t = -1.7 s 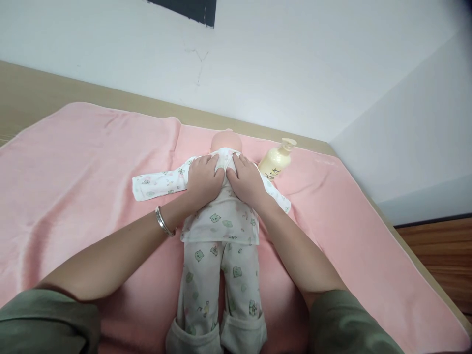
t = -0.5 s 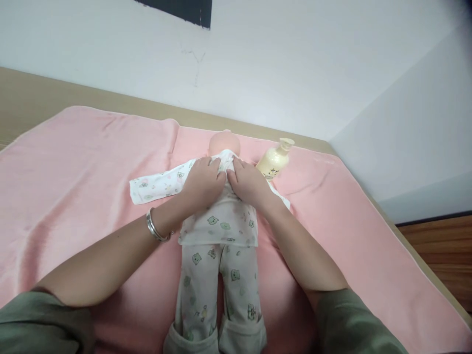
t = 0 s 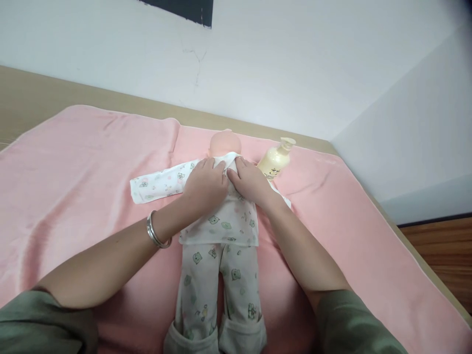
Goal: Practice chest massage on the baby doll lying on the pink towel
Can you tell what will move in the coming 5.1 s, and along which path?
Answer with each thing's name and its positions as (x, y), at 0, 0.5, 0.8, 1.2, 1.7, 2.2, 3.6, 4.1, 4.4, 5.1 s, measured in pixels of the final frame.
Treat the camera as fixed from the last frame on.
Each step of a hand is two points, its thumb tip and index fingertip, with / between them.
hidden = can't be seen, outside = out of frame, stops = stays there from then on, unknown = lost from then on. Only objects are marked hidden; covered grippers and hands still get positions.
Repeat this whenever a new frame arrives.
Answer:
left hand: (221, 174)/(223, 177) (219, 168)/(218, 169) (218, 168)/(218, 163) (218, 167)/(219, 162) (218, 168)/(218, 158) (217, 168)/(216, 167) (214, 168)/(217, 169) (218, 168)/(218, 165) (216, 169)/(217, 165) (263, 125)/(278, 133)
right hand: (230, 168)/(232, 164) (228, 171)/(226, 171) (228, 168)/(231, 158) (228, 168)/(232, 156) (227, 168)/(232, 161) (233, 171)/(228, 158) (224, 181)/(216, 162) (224, 178)/(219, 163) (220, 185)/(218, 167) (301, 141)/(291, 115)

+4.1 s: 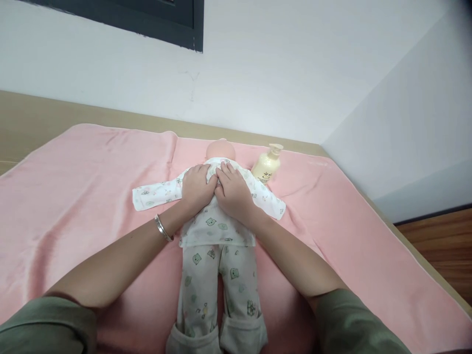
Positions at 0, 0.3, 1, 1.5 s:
left hand: (214, 174)/(214, 172) (212, 175)/(214, 172) (251, 134)/(266, 140) (254, 124)/(270, 136)
right hand: (220, 183)/(215, 169) (216, 190)/(214, 174) (284, 146)/(275, 124) (265, 147)/(261, 145)

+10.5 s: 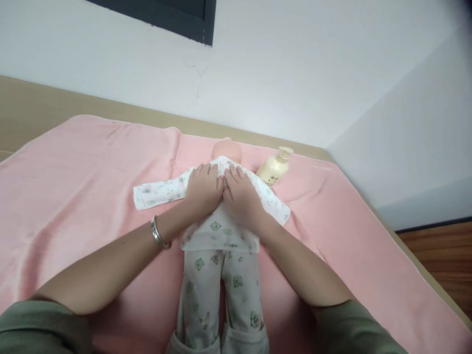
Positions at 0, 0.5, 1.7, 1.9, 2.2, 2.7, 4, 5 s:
left hand: (219, 177)/(220, 177) (219, 175)/(219, 182) (223, 178)/(221, 167) (223, 179)/(222, 171) (220, 181)/(223, 186) (228, 181)/(226, 190) (224, 187)/(227, 189) (222, 182)/(222, 184)
right hand: (227, 185)/(225, 170) (226, 188)/(228, 173) (233, 177)/(232, 166) (231, 177)/(233, 164) (226, 184)/(229, 168) (233, 174)/(231, 171) (233, 176)/(235, 166) (230, 177)/(231, 165)

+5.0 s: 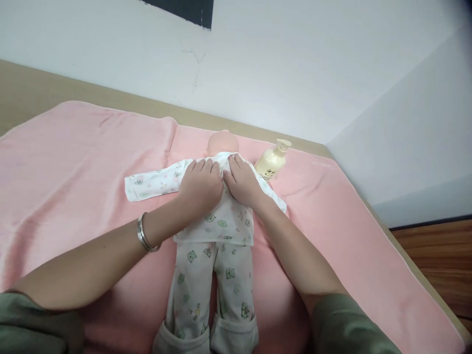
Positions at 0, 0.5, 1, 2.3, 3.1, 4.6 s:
left hand: (217, 175)/(217, 177) (211, 169)/(214, 178) (211, 168)/(214, 174) (210, 164)/(214, 169) (216, 175)/(216, 164) (216, 174)/(218, 180)
right hand: (226, 170)/(227, 158) (220, 180)/(221, 163) (218, 183)/(219, 166) (217, 182)/(220, 164) (228, 167)/(231, 157) (224, 176)/(231, 163)

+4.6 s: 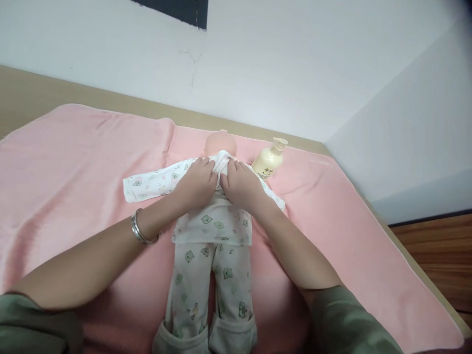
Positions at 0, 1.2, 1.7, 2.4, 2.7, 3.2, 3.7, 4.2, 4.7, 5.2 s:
left hand: (214, 174)/(216, 180) (211, 169)/(214, 169) (214, 168)/(215, 170) (211, 171)/(213, 181) (210, 164)/(210, 174) (214, 173)/(219, 180) (214, 169)/(213, 176) (211, 168)/(211, 175) (214, 173)/(217, 180) (214, 169)/(213, 171)
right hand: (222, 176)/(230, 162) (223, 172)/(222, 163) (225, 167)/(228, 155) (223, 171)/(226, 161) (223, 176)/(226, 178) (226, 167)/(228, 163) (224, 174)/(225, 178) (223, 174)/(224, 180) (224, 167)/(229, 158) (224, 172)/(221, 171)

